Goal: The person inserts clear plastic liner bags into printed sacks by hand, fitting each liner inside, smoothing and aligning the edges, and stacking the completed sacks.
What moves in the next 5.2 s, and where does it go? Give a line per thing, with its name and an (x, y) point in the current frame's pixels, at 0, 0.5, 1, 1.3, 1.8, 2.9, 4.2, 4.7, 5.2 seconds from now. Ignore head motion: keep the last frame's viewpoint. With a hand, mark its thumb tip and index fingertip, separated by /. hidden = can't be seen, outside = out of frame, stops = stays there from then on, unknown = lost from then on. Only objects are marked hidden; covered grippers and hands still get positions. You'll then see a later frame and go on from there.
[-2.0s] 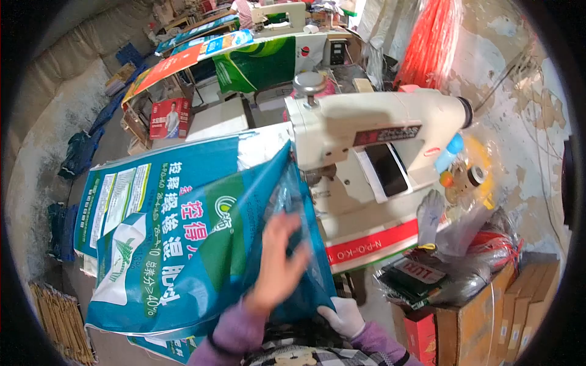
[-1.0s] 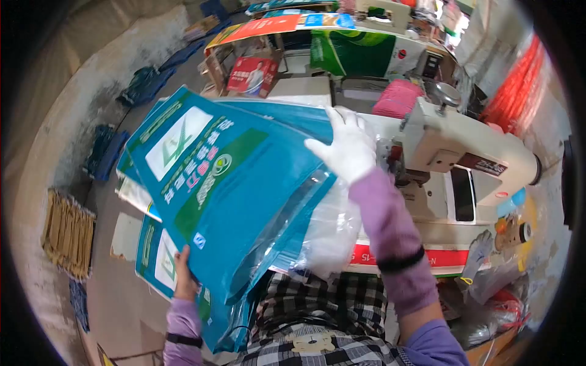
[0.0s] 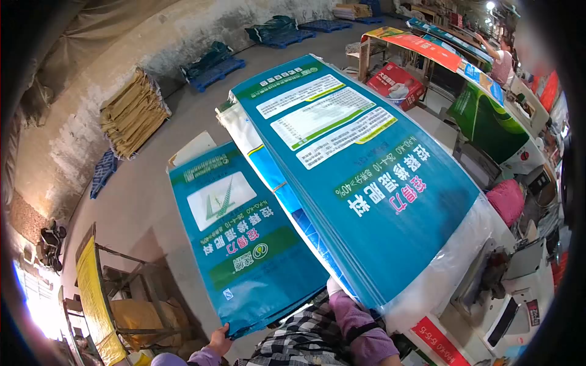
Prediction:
teal printed sack with clear liner: (245, 242) (301, 291) stops
teal printed sack with clear liner: (353, 169) (353, 169) (348, 154) (357, 156) (353, 157) (350, 147) (340, 171) (330, 174) (350, 191)
left hand: (226, 323)/(232, 323) (258, 290)/(259, 277) (429, 275)/(426, 275) (426, 290)/(429, 281) (410, 301)/(411, 295) (410, 263)/(397, 272) (287, 277)/(281, 276) (273, 298)/(292, 293) (461, 168)/(469, 170)
right hand: (330, 271)/(327, 267) (322, 299)/(321, 298) (449, 308)/(446, 301) (435, 281)/(421, 280) (420, 310)/(427, 300) (399, 290)/(398, 277) (444, 273)/(449, 266) (464, 255)/(468, 251) (416, 325)/(423, 314)

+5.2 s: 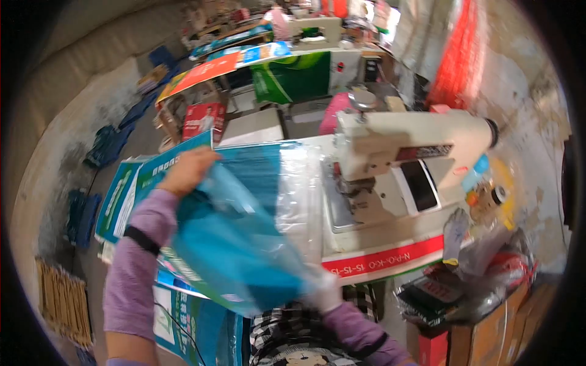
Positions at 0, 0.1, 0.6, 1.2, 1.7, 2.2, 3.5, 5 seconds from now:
teal printed sack with clear liner: (215, 233) (261, 240) (300, 238) (295, 207) (272, 185) (281, 188) (290, 216) (283, 227)
left hand: (206, 167)/(214, 160) (276, 172)/(285, 170) (326, 189)/(332, 192) (365, 261)/(373, 251) (291, 249)/(306, 217) (324, 252)/(328, 233) (335, 315)/(335, 308) (328, 316)/(322, 308)
right hand: (306, 280)/(301, 268) (346, 281)/(345, 272) (357, 306)/(367, 290) (349, 292)/(355, 280) (320, 242)/(315, 237) (334, 220)/(328, 216) (337, 267)/(349, 247) (328, 308)/(329, 287)

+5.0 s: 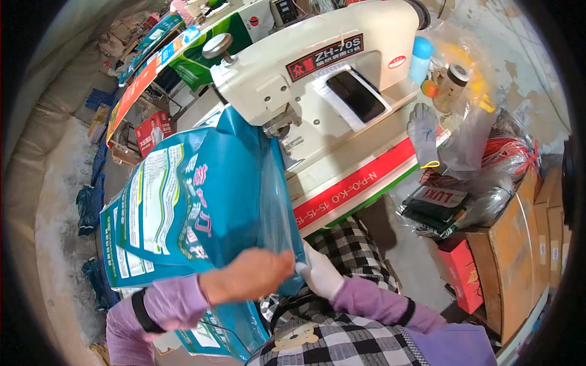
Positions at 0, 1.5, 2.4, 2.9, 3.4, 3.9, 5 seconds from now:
teal printed sack with clear liner: (211, 201) (165, 163) (182, 206) (206, 193) (171, 178) (148, 242) (195, 328)
left hand: (290, 274)/(282, 267) (54, 190)/(49, 173) (270, 174)/(267, 153) (232, 293)/(214, 265) (156, 249)/(152, 233) (221, 308)/(227, 308) (266, 361)/(268, 357)
right hand: (296, 264)/(291, 241) (256, 244)/(250, 222) (280, 279)/(308, 280) (306, 243)/(320, 241) (210, 219)/(226, 213) (221, 191)/(223, 182) (250, 279)/(251, 278)

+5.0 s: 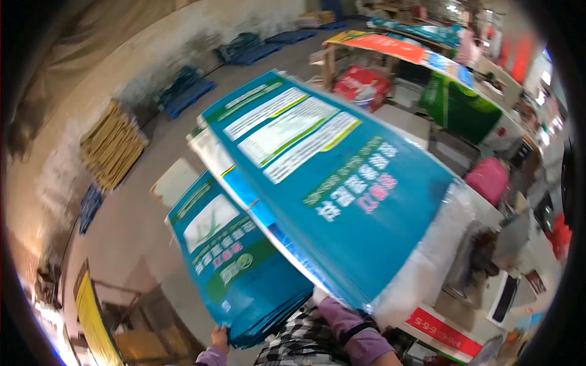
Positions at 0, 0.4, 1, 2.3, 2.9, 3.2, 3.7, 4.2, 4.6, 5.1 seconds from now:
teal printed sack with clear liner: (233, 261) (281, 292) stops
teal printed sack with clear liner: (325, 178) (325, 178) (327, 165) (330, 166) (319, 176) (314, 201) (316, 208) (278, 205) (381, 254) (373, 248)
left hand: (220, 325)/(223, 323) (299, 305)/(308, 291) (409, 275)/(416, 260) (380, 263)/(369, 269) (337, 301)/(337, 301) (262, 312)/(263, 314) (259, 304)/(260, 299) (355, 112)/(359, 105) (470, 250)/(471, 255) (465, 245)/(470, 250)
right hand: (312, 283)/(312, 281) (302, 339)/(301, 331) (439, 291)/(439, 286) (381, 287)/(382, 276) (353, 309)/(354, 298) (427, 257)/(431, 254) (431, 271)/(436, 265) (375, 321)/(374, 304) (417, 360)/(425, 354) (417, 362)/(433, 343)

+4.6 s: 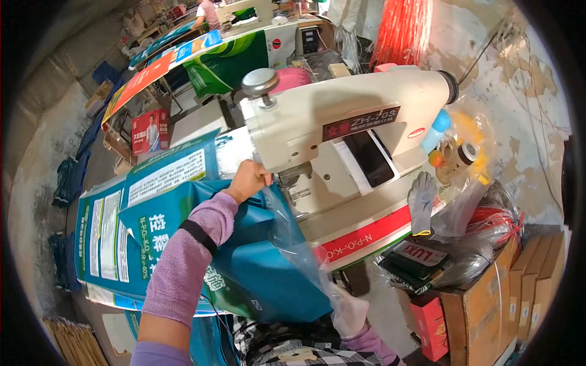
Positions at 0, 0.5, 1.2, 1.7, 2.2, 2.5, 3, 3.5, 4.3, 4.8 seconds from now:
teal printed sack with clear liner: (238, 242) (242, 245) (194, 218) (225, 224) (221, 238) (228, 250) (207, 195) (197, 223) (204, 236) (205, 233)
left hand: (265, 179)/(269, 182) (256, 183)/(267, 179) (260, 303)/(248, 275) (307, 272)/(314, 271) (291, 349)/(291, 334) (225, 239)/(236, 219) (334, 260)/(325, 245) (266, 299)/(264, 292) (278, 316)/(276, 287) (277, 311)/(276, 312)
right hand: (328, 296)/(332, 284) (334, 294)/(324, 272) (257, 260)/(257, 250) (283, 285)/(283, 255) (290, 297)/(299, 267) (299, 298)/(301, 266) (284, 238)/(286, 214) (275, 286)/(275, 260) (268, 302)/(271, 277) (274, 308)/(276, 280)

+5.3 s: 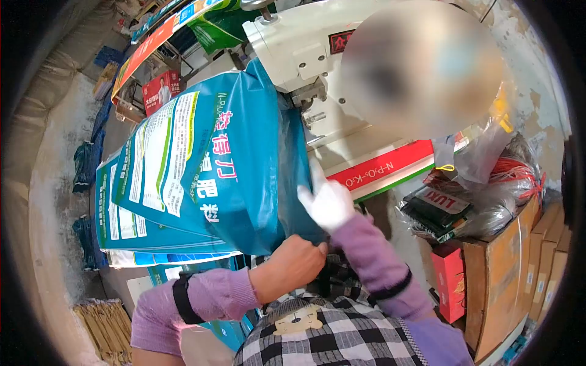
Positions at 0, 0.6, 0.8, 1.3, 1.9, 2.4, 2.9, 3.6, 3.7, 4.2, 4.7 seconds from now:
teal printed sack with clear liner: (215, 169) (223, 156) (219, 127) (184, 115) (156, 158) (184, 186) (185, 185) (182, 190) (179, 188) (186, 191) (207, 169)
left hand: (318, 263)/(314, 252) (310, 276)/(329, 252) (181, 92)/(208, 45) (116, 81)/(119, 81) (324, 200)/(354, 183) (285, 145)/(283, 117) (263, 157)/(261, 142) (288, 157)/(295, 145) (292, 153)/(292, 147) (298, 140)/(276, 121) (201, 254)/(183, 217)
right hand: (305, 187)/(317, 161) (295, 135)/(301, 113) (303, 154)/(303, 122) (261, 174)/(263, 161) (268, 270)/(264, 259) (305, 258)/(312, 261) (264, 159)/(272, 155) (283, 143)/(292, 146) (290, 141)/(289, 141) (306, 263)/(314, 256) (316, 223)/(323, 217)

